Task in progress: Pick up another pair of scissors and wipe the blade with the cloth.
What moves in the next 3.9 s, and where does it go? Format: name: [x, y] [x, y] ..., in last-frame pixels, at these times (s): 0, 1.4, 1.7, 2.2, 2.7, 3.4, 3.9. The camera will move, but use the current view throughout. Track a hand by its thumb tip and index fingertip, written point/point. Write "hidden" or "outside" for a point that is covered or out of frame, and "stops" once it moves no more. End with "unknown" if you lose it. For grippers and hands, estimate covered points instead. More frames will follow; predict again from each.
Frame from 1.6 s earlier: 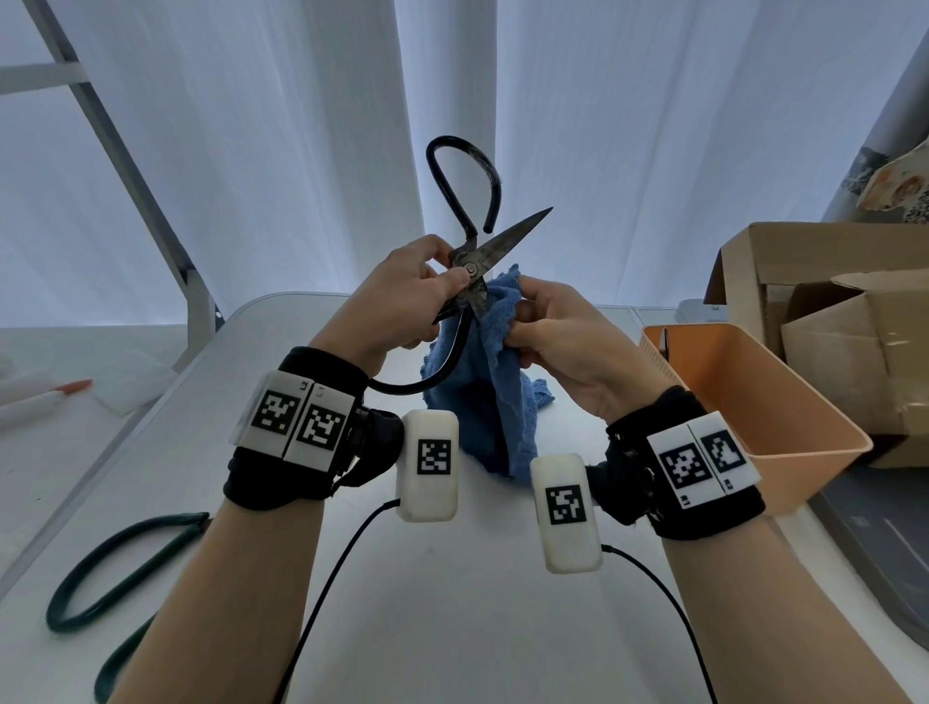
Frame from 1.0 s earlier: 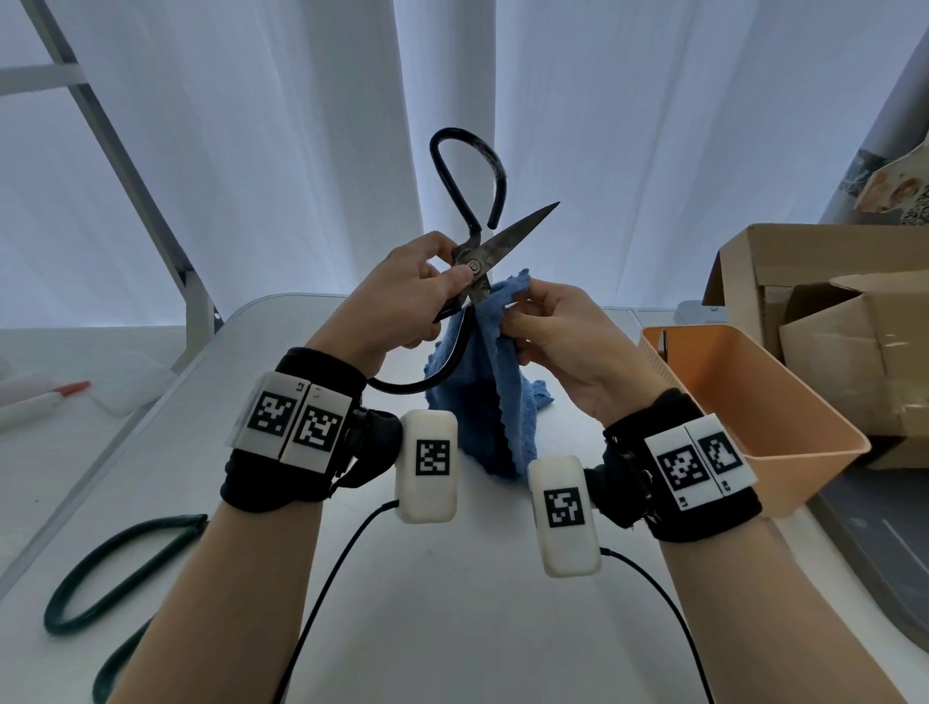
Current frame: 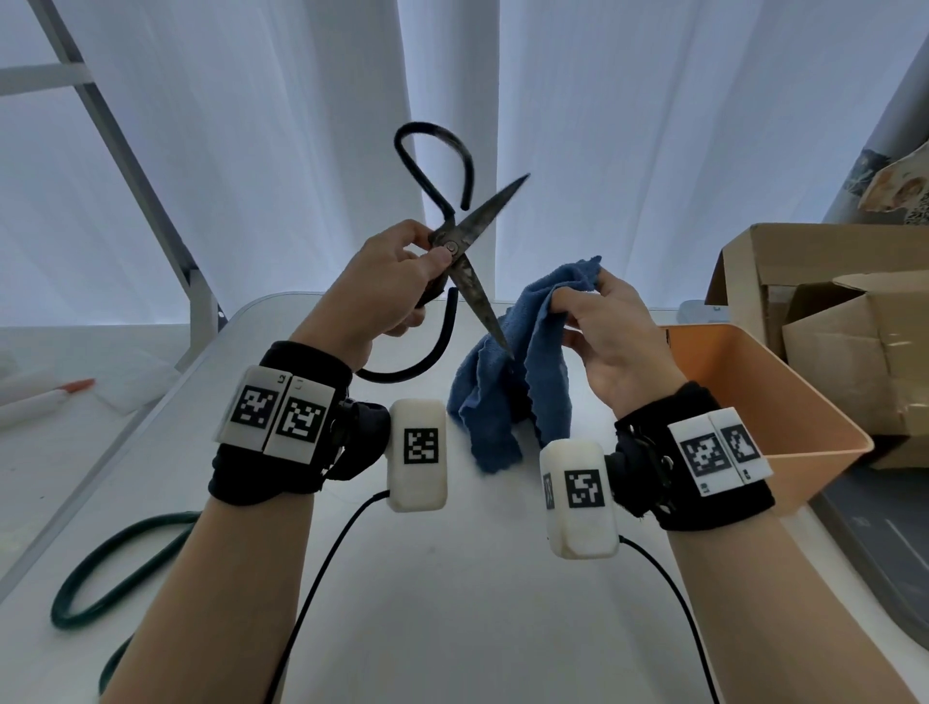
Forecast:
black-handled scissors: [456, 245] [489, 275] [481, 271] [465, 260] [454, 251] [462, 260] [470, 266]
blue cloth: [520, 366] [491, 380] [488, 376] [487, 377] [483, 375] [502, 366] [491, 364]
left hand: [442, 245]/[448, 256] [482, 272]/[480, 282] [472, 270]/[471, 279] [454, 257]/[453, 264] [442, 247]/[443, 256] [449, 259]/[452, 271] [462, 262]/[458, 273]
right hand: [550, 302]/[548, 277] [490, 313]/[484, 298] [476, 304]/[491, 310] [473, 310]/[485, 306] [471, 310]/[492, 309] [502, 287]/[510, 283] [502, 280]/[490, 287]

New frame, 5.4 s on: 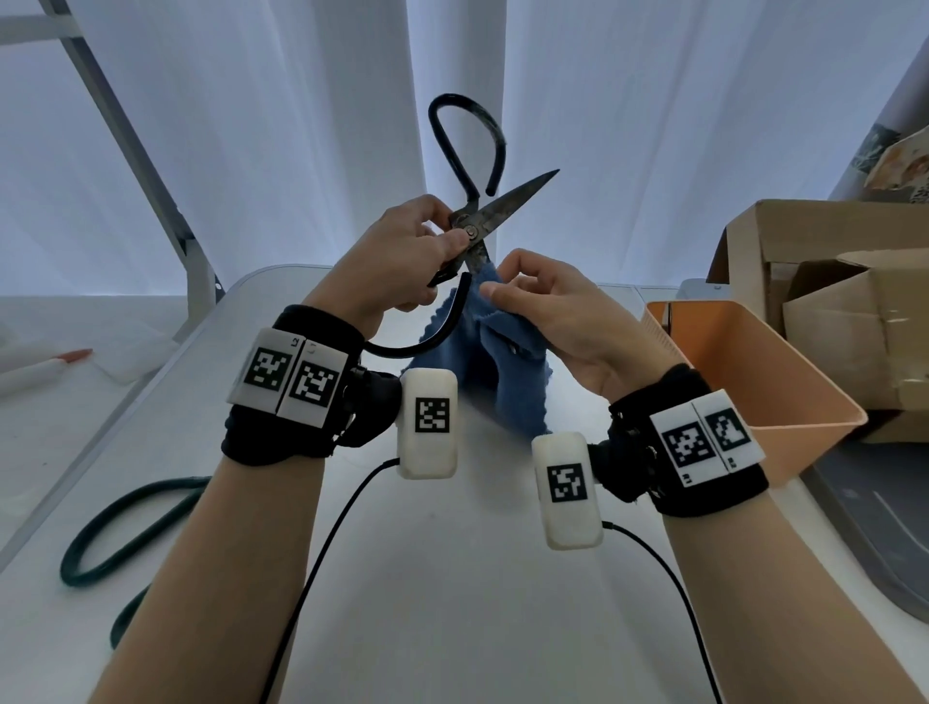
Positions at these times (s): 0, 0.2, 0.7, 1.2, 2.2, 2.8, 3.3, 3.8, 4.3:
black-handled scissors: [472, 232] [469, 231] [472, 228] [458, 225] [507, 250] [495, 245] [485, 240] [476, 236] [472, 235]
left hand: [462, 225]/[460, 235] [461, 226]/[458, 235] [458, 224]/[460, 233] [447, 222]/[449, 233] [495, 251]/[496, 258] [484, 243]/[484, 250] [476, 238]/[475, 246] [467, 231]/[465, 239] [462, 229]/[461, 237]
right hand: [483, 286]/[489, 301] [482, 290]/[485, 306] [484, 297]/[500, 312] [494, 283]/[510, 300] [496, 268]/[527, 293] [491, 271]/[513, 304] [483, 286]/[491, 303] [473, 291]/[495, 312] [469, 297]/[505, 322]

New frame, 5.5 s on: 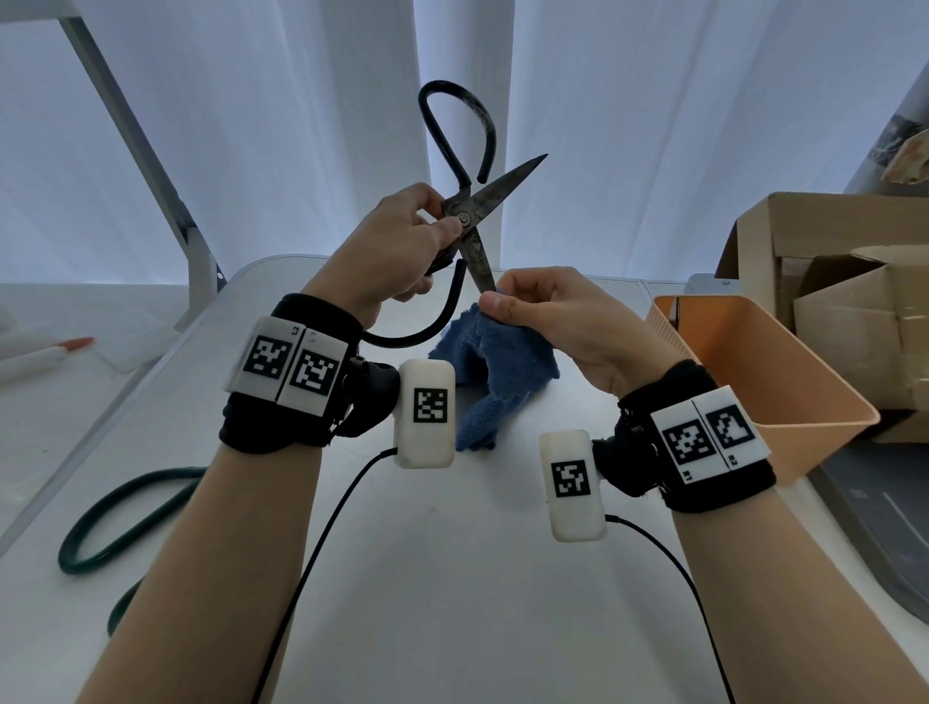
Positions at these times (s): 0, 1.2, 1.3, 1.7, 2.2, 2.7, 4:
black-handled scissors: [464, 219] [464, 216] [470, 218] [478, 287] [473, 444] [475, 490] [366, 463]
blue cloth: [499, 363] [490, 356] [494, 358] [501, 417] [538, 541] [517, 603] [534, 571]
left hand: [453, 213]/[453, 219] [453, 208]/[452, 217] [458, 210]/[456, 218] [463, 280]/[464, 290] [455, 447]/[458, 453] [456, 493]/[459, 498] [350, 469]/[362, 473]
right hand: [478, 296]/[494, 321] [470, 280]/[486, 309] [479, 277]/[498, 307] [506, 321]/[500, 349] [579, 468]/[549, 482] [501, 555]/[488, 547] [546, 544]/[574, 585]

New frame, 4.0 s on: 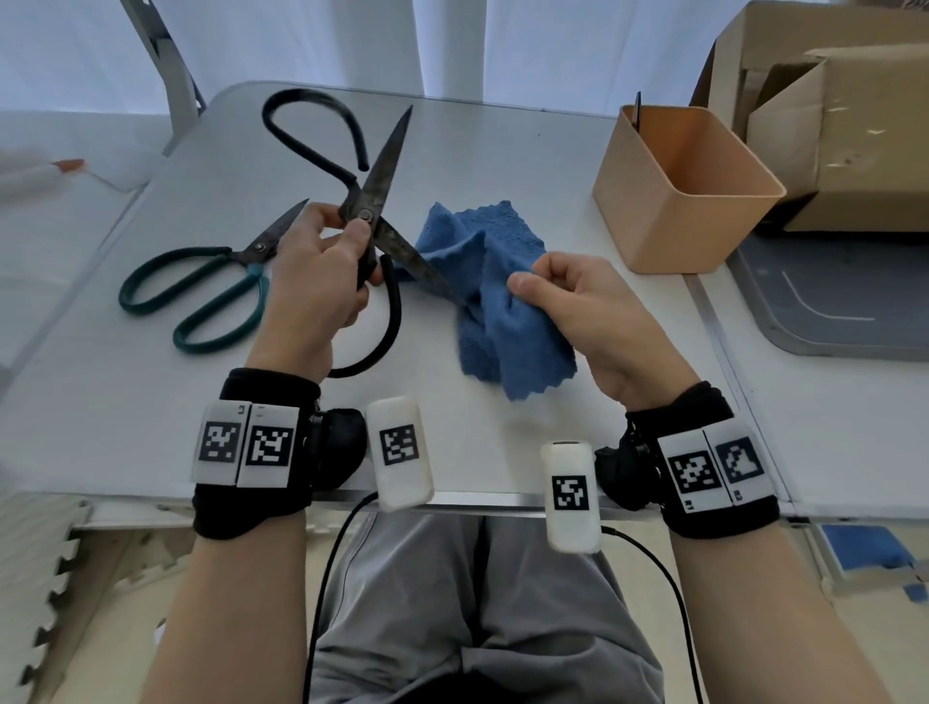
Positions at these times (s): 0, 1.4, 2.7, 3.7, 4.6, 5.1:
black-handled scissors: [366, 215] [468, 248] [507, 171] [472, 211] [477, 237] [477, 203]
blue cloth: [499, 293] [492, 250] [527, 251] [505, 269] [513, 273] [513, 255]
left hand: [353, 219]/[363, 224] [445, 248]/[453, 254] [444, 226]/[443, 205] [450, 201]/[438, 180] [493, 242]/[420, 258] [490, 207]/[465, 196]
right hand: [510, 276]/[528, 297] [477, 238]/[472, 234] [555, 145]/[523, 166] [556, 210]/[503, 204] [542, 219]/[497, 220] [550, 203]/[500, 199]

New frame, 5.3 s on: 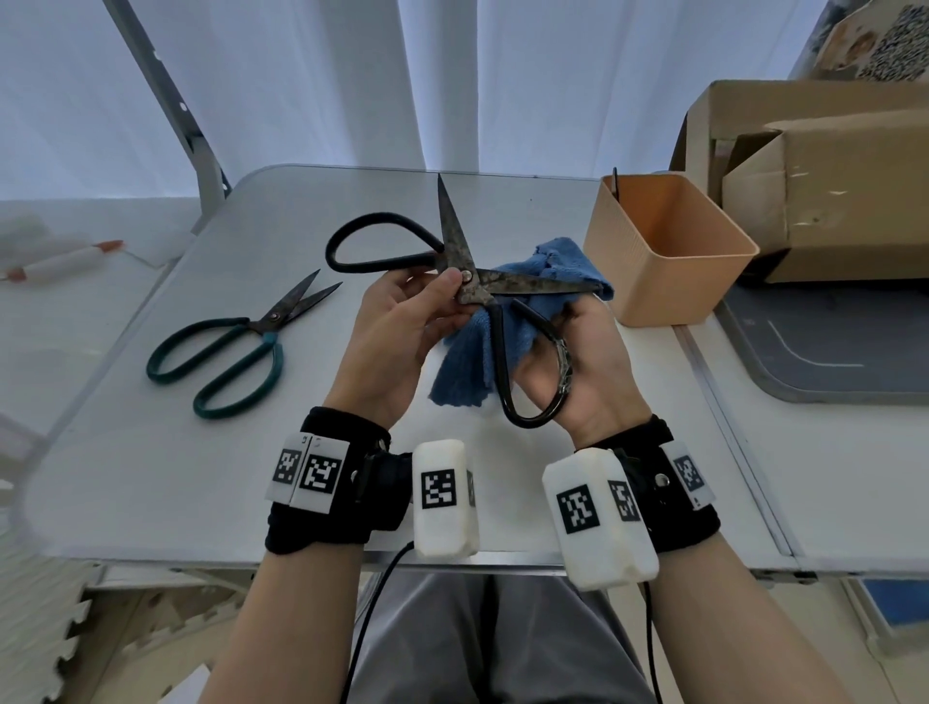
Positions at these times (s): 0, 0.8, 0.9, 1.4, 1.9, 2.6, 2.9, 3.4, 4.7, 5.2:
black-handled scissors: [466, 277] [460, 284] [465, 284] [461, 288] [463, 286] [464, 287] [453, 294] [455, 285] [447, 297] [419, 304]
blue cloth: [514, 316] [497, 324] [499, 324] [495, 324] [484, 320] [485, 327] [494, 332] [490, 342] [500, 345] [518, 333]
left hand: [451, 276]/[456, 272] [453, 284]/[461, 278] [459, 285]/[466, 276] [454, 286]/[464, 277] [453, 310]/[465, 291] [448, 291]/[465, 292] [473, 313]/[454, 293] [442, 282]/[454, 287] [439, 291]/[451, 294] [401, 281]/[418, 284]
right hand: [545, 267]/[502, 269] [479, 316]/[470, 296] [479, 322]/[470, 305] [483, 329]/[470, 306] [460, 310]/[466, 288] [467, 323]/[468, 296] [479, 320]/[474, 300] [455, 324]/[475, 283] [460, 311]/[474, 295] [512, 304]/[515, 290]

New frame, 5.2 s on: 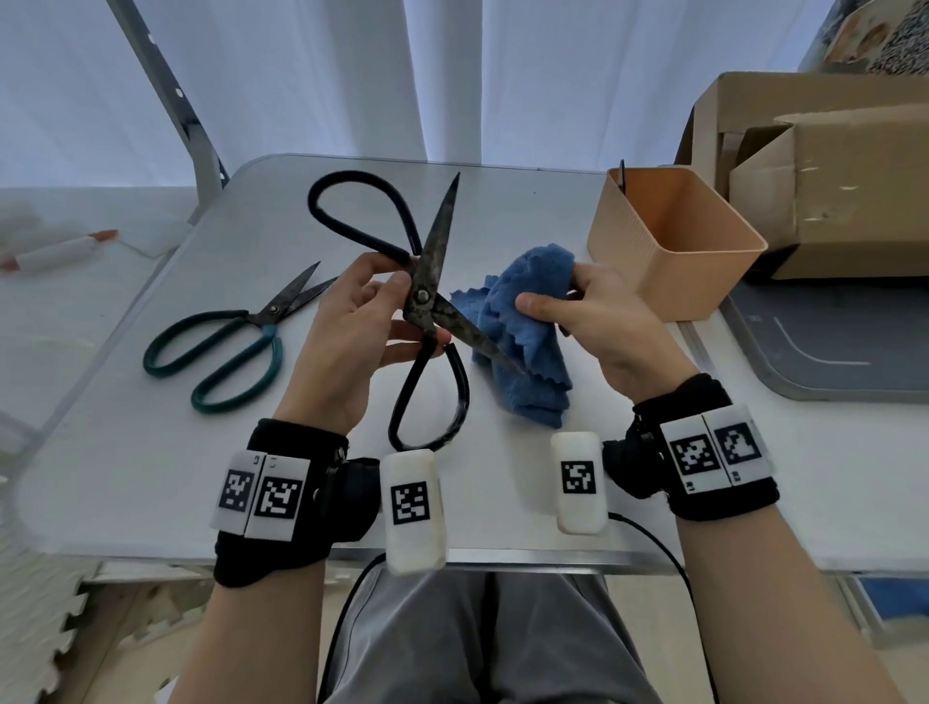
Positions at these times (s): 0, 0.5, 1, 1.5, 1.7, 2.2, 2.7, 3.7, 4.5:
black-handled scissors: [422, 298] [435, 300] [444, 302] [446, 310] [441, 310] [442, 304] [454, 310] [448, 313] [440, 314]
blue cloth: [523, 328] [508, 326] [499, 346] [498, 348] [496, 348] [492, 352] [500, 365] [502, 305] [479, 324]
left hand: [404, 274]/[421, 278] [432, 283]/[430, 275] [447, 282]/[438, 277] [443, 291]/[432, 284] [439, 291]/[431, 285] [438, 293]/[435, 293] [452, 299]/[444, 294] [446, 294]/[436, 290] [436, 291]/[428, 290]
right hand: [517, 298]/[519, 284] [515, 295]/[509, 267] [460, 312]/[484, 293] [466, 319]/[475, 290] [464, 314]/[474, 286] [460, 326]/[458, 326] [461, 321]/[467, 335] [516, 297]/[520, 274] [475, 307]/[487, 278]

